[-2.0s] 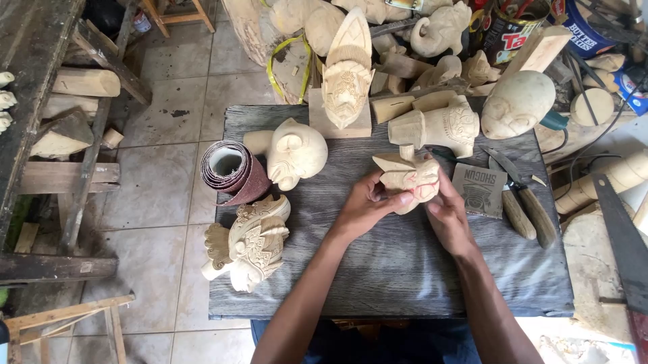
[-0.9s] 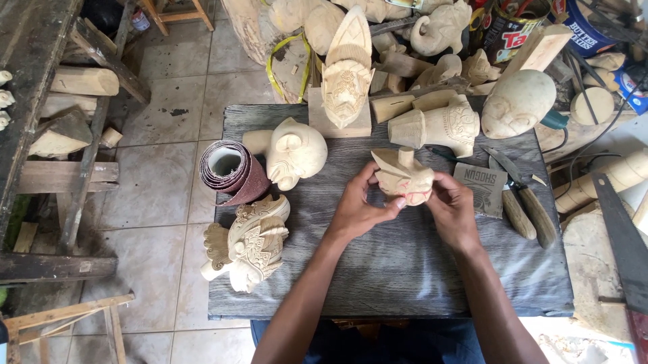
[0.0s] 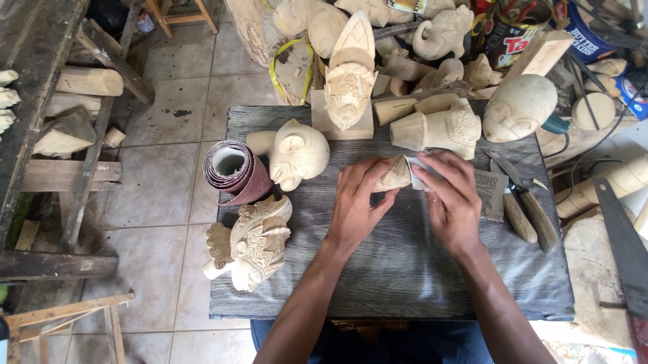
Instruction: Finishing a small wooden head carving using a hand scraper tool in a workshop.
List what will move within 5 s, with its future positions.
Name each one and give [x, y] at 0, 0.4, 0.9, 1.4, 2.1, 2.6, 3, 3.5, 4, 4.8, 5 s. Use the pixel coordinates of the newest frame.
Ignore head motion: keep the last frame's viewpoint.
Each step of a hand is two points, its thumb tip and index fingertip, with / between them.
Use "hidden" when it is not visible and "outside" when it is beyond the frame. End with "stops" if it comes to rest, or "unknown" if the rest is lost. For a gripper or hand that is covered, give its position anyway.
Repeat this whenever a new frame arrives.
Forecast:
small wooden head carving with red marks: [393, 174] [404, 173] [402, 172] [404, 170] [404, 170] [402, 168] [399, 167] [408, 173] [401, 170] [396, 169] [406, 173]
small folded sandpaper piece: [418, 175] [432, 164] [426, 167] [425, 165] [427, 165] [425, 164] [423, 164] [429, 162] [425, 166] [421, 167] [427, 162]
left hand: [395, 186]/[390, 163] [394, 184]/[400, 167] [396, 183]/[399, 163] [396, 183]/[399, 162] [396, 183]/[398, 162] [394, 181]/[396, 159] [392, 180]/[394, 157] [402, 186]/[404, 163] [395, 184]/[396, 165] [391, 183]/[390, 161] [398, 188]/[401, 165]
right hand: [425, 180]/[413, 167] [443, 176]/[437, 166] [429, 183]/[423, 178] [438, 180]/[429, 174] [436, 182]/[428, 174] [429, 185]/[422, 169] [430, 182]/[423, 167] [436, 180]/[430, 162] [431, 186]/[424, 169] [428, 188]/[422, 168] [433, 181]/[427, 161]

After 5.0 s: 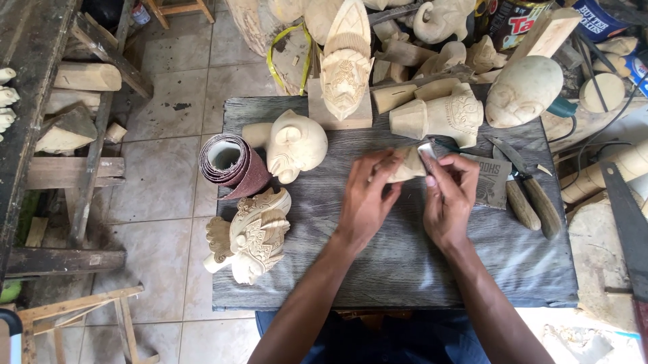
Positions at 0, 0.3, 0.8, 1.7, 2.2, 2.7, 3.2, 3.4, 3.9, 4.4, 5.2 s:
small wooden head carving with red marks: [405, 164] [397, 161] [402, 164] [395, 158] [388, 163] [393, 168] [392, 164] [386, 159] [384, 160] [385, 161] [389, 163]
small folded sandpaper piece: [426, 153] [422, 156] [433, 153] [433, 158] [422, 160] [416, 157] stops
left hand: [398, 180]/[400, 156] [388, 176]/[390, 155] [386, 180]/[388, 158] [393, 187]/[386, 157] [402, 187]/[370, 138] [410, 190]/[389, 149] [406, 187]/[385, 148] [401, 183]/[377, 146] [397, 182]/[373, 145] [398, 183]/[375, 147] [402, 185]/[382, 151]
right hand: [433, 172]/[427, 151] [432, 179]/[425, 160] [443, 175]/[436, 158] [441, 175]/[431, 158] [429, 176]/[421, 161] [422, 171]/[415, 155] stops

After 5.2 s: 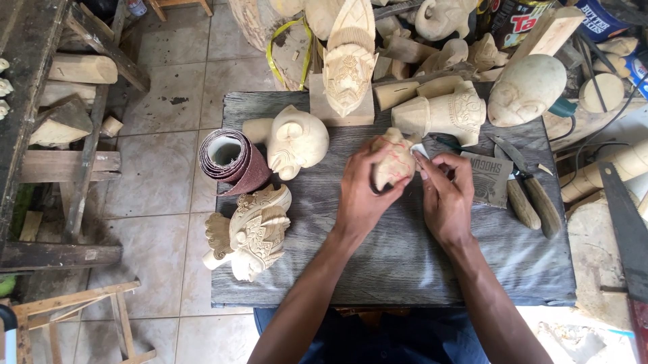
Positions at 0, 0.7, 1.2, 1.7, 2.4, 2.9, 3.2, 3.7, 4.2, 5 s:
left hand: [405, 182]/[385, 148] [404, 180]/[382, 144] [402, 176]/[377, 136] [406, 182]/[386, 144] [409, 181]/[389, 142] [407, 180]/[384, 138] [415, 186]/[397, 145] [407, 181]/[386, 142] [409, 179]/[385, 140] [414, 182]/[392, 144]

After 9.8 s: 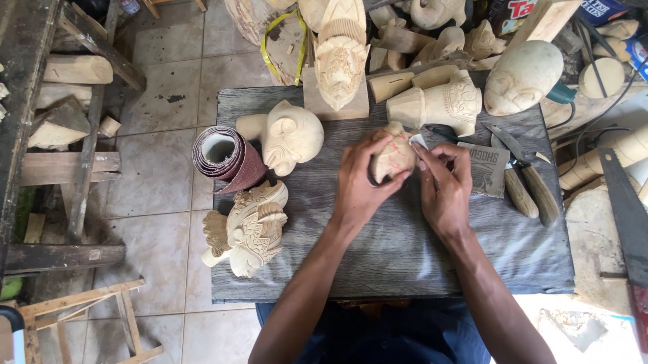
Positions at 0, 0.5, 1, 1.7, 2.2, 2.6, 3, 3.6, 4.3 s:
small folded sandpaper piece: [417, 142] [401, 156] [397, 160] [401, 155] [408, 158] [407, 163] [410, 159] [406, 158] [416, 154]
right hand: [425, 159]/[418, 145] [412, 168]/[401, 156] [411, 170]/[398, 160] [418, 167]/[402, 161] [429, 163]/[413, 160] [433, 164]/[413, 165] [432, 161]/[422, 163] [426, 161]/[417, 162] [437, 154]/[426, 158]

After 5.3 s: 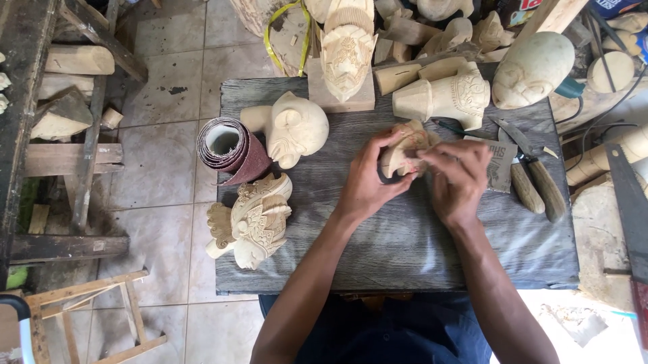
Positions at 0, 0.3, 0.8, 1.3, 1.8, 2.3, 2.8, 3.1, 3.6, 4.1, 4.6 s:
small folded sandpaper piece: [412, 153] [425, 145] [417, 153] [407, 154] [407, 155] [413, 151] [419, 148] [410, 154] [410, 154] [418, 148] [420, 150]
right hand: [434, 153]/[423, 154] [448, 143]/[435, 145] [439, 152]/[427, 154] [429, 152]/[418, 155] [432, 151]/[416, 156] [433, 149]/[422, 153] [443, 144]/[426, 147] [433, 153]/[418, 155] [435, 151]/[419, 156] [446, 144]/[426, 147] [446, 146]/[425, 149]

